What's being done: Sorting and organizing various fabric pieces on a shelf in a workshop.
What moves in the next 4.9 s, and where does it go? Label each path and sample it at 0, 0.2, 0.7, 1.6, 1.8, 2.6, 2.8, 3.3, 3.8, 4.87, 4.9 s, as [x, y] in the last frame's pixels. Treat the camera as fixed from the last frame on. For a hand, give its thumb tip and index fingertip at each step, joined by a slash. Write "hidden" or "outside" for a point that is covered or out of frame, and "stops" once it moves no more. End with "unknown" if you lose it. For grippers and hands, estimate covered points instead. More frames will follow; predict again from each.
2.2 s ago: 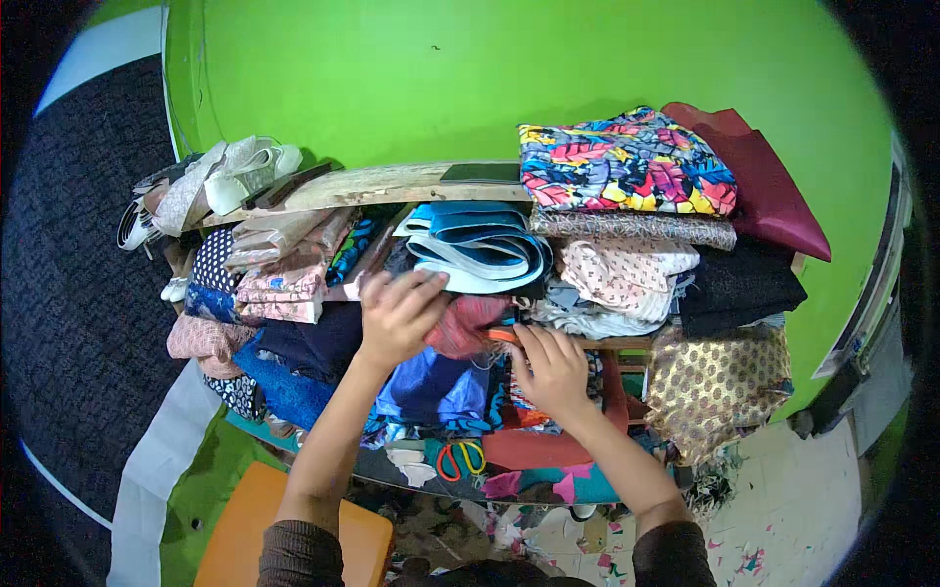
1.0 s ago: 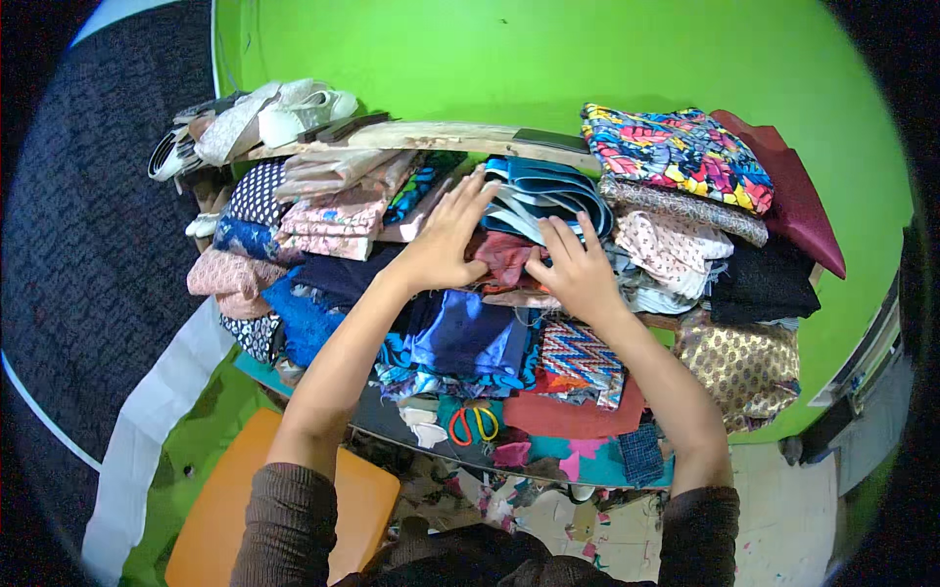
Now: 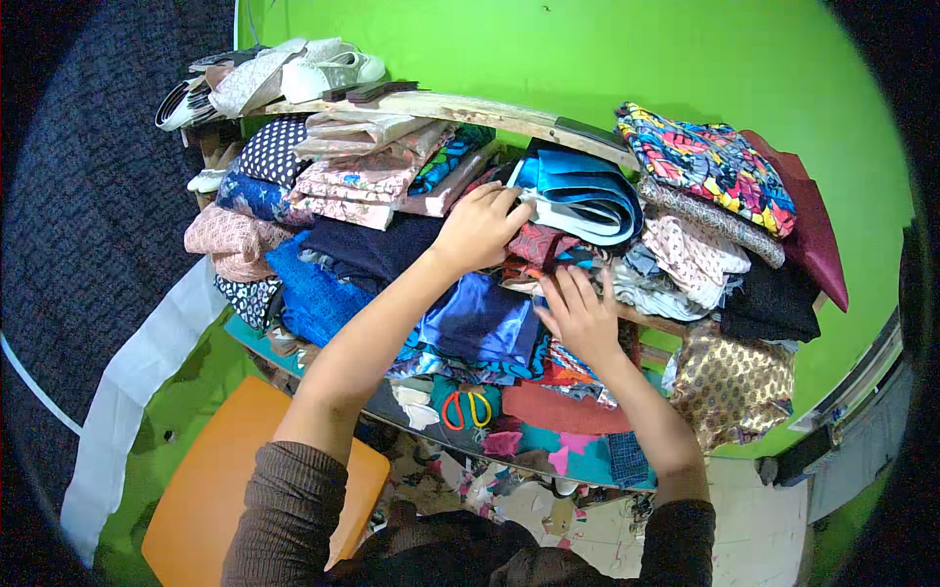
red geometric patterned fabric: [535, 244] [538, 244] [545, 253] [538, 253] [537, 248] [550, 256] [554, 261] [538, 251] stops
folded beige fabric: [357, 136] [357, 136] [357, 136] [357, 136] [357, 136] [357, 136] [357, 136] [357, 136] [357, 136] [342, 124] [341, 125]
left hand: [508, 233]/[532, 205] [504, 229]/[526, 207] [519, 272]/[537, 207] [510, 237]/[538, 205] [511, 240]/[536, 201] [533, 263]/[552, 199] [538, 284]/[567, 230] [452, 299]/[465, 255] [317, 215]/[316, 178] [309, 170]/[317, 152] [308, 170]/[316, 153]
right hand: [548, 306]/[544, 280] [558, 294]/[555, 278] [565, 270]/[563, 267] [569, 287]/[570, 295] [574, 275]/[574, 283] [624, 270]/[631, 240] [630, 261]/[625, 238] [583, 269]/[587, 245] [377, 162]/[374, 123] [346, 133]/[335, 116] [343, 134]/[331, 115]

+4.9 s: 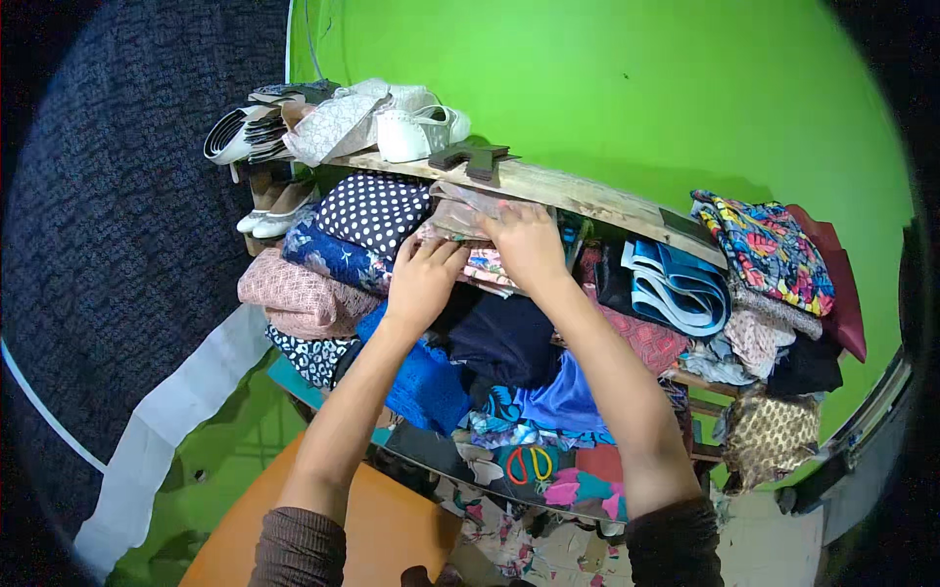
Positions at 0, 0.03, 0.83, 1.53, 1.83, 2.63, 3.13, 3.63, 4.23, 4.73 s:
folded beige fabric: [473, 213] [475, 214] [494, 214] [492, 214] [494, 215] [483, 212] stops
folded pale pink and blue-green print fabric: [567, 241] [567, 241] [559, 247] [556, 263] [560, 263] [568, 247] [573, 257] stops
left hand: [454, 269]/[462, 249] [454, 269]/[461, 251] [496, 268]/[513, 251] [508, 252]/[508, 243] [507, 264]/[510, 245] [483, 305]/[493, 265] [548, 320]/[567, 285] [592, 287]/[608, 262] [583, 330]/[583, 297] [494, 325]/[498, 288]
right hand: [498, 234]/[483, 212] [497, 236]/[481, 212] [555, 288]/[556, 259] [549, 287]/[552, 282] [541, 302]/[547, 287] [546, 274]/[548, 278] [575, 344]/[575, 324] [627, 347]/[629, 329] [617, 310]/[615, 295] [562, 331]/[563, 311]

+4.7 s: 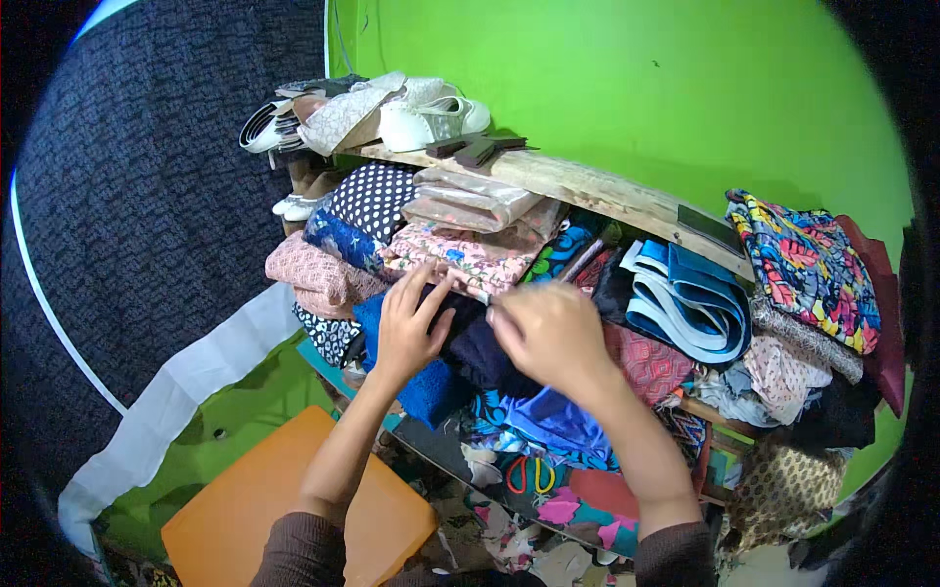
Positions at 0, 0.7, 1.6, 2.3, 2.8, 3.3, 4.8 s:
left hand: [446, 313]/[445, 274] [435, 262]/[444, 231] [423, 267]/[426, 253] [375, 280]/[378, 256] [320, 272]/[317, 242] [315, 264]/[311, 226] [296, 254]/[295, 226]
right hand: [495, 327]/[504, 304] [475, 271]/[470, 249] [460, 216]/[459, 194] [417, 237]/[424, 207] [303, 242]/[305, 219] [335, 206]/[324, 184] [300, 235]/[303, 220]

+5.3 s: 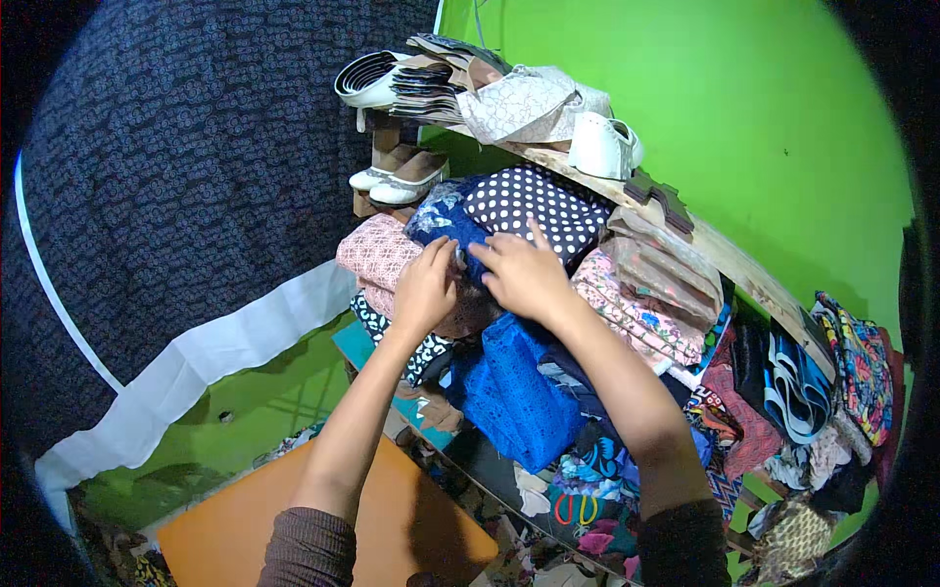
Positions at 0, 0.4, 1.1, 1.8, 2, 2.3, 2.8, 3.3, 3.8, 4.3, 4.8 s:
folded pink floral fabric: [637, 317] [637, 317] [637, 317] [637, 317] [637, 317] [625, 330] [625, 316] [633, 313] [646, 312] [649, 299] [645, 310]
folded beige fabric: [664, 267] [664, 267] [664, 267] [664, 267] [664, 267] [655, 270] [667, 266] [688, 271] [717, 283] [688, 269] [658, 261]
left hand: [448, 280]/[452, 241] [460, 302]/[464, 261] [437, 317]/[437, 286] [502, 324]/[507, 289] [572, 336]/[579, 297] [641, 357]/[663, 320] [647, 342]/[665, 320] [647, 331]/[663, 309] [678, 339]/[721, 316] [697, 309]/[716, 296] [686, 367]/[708, 332]
right hand: [483, 280]/[474, 247] [505, 286]/[487, 251] [497, 282]/[492, 254] [560, 281]/[565, 255] [597, 341]/[604, 307] [700, 328]/[705, 287] [698, 318]/[693, 285] [709, 336]/[713, 297] [721, 382]/[734, 351] [718, 380]/[723, 361] [713, 421]/[727, 399]

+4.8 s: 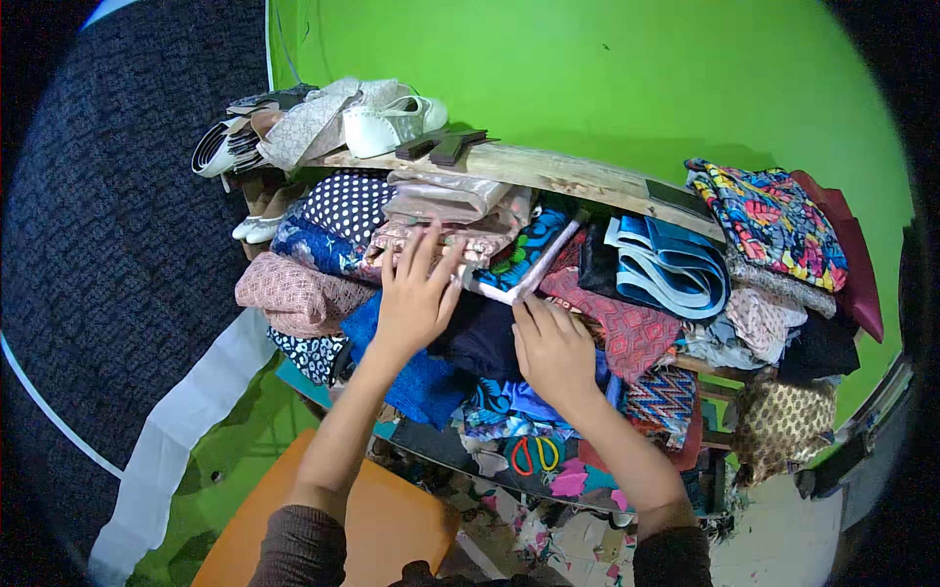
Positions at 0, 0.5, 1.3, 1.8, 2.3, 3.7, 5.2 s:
bright blue lace fabric: [411, 376] [411, 376] [404, 367] [384, 357] [408, 364] [396, 369] [396, 369]
shiny blue satin fabric: [538, 399] [538, 399] [538, 399] [538, 399] [538, 399] [576, 395] [589, 392]
left hand: [453, 285]/[457, 243] [466, 418]/[455, 386] [366, 415]/[362, 393] [349, 395]/[348, 377] [325, 387]/[322, 374] [521, 415]/[521, 402] [545, 449]/[576, 417]
right hand: [515, 330]/[518, 302] [536, 412]/[532, 389] [406, 386]/[415, 350] [360, 401]/[366, 374] [365, 352]/[374, 328] [559, 450]/[562, 427] [587, 460]/[579, 436]

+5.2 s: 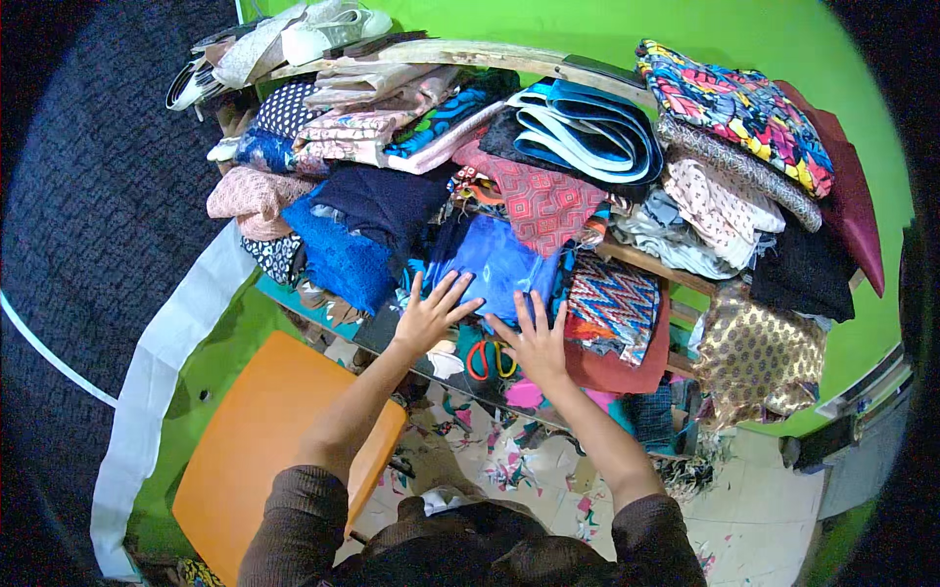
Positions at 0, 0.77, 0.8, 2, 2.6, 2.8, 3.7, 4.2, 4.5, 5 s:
shiny blue satin fabric: [501, 269] [480, 242] [482, 242] [512, 267] stops
multicolor zigzag fabric: [613, 307] [613, 307] [613, 307] [630, 296] [634, 300] [647, 302] [645, 306] stops
rust-red leather sheet: [614, 370] [614, 370] [614, 370] [614, 370] [614, 370] [614, 370] [628, 357] [633, 364] [613, 367] [608, 368]
left hand: [456, 332]/[484, 295] [442, 294]/[466, 252] [442, 293]/[466, 250] [595, 326]/[611, 300] [611, 334]/[626, 311] [621, 343]/[634, 313] [601, 334]/[616, 309] [586, 352]/[599, 326] [597, 363]/[606, 333] [590, 354]/[596, 324]
right hand: [504, 351]/[483, 314] [495, 292]/[466, 264] [495, 289]/[467, 261] [615, 345]/[618, 308] [643, 336]/[632, 315] [647, 343]/[641, 316] [607, 375]/[608, 370] [597, 386]/[596, 377] [638, 346]/[653, 323] [624, 372]/[629, 343]

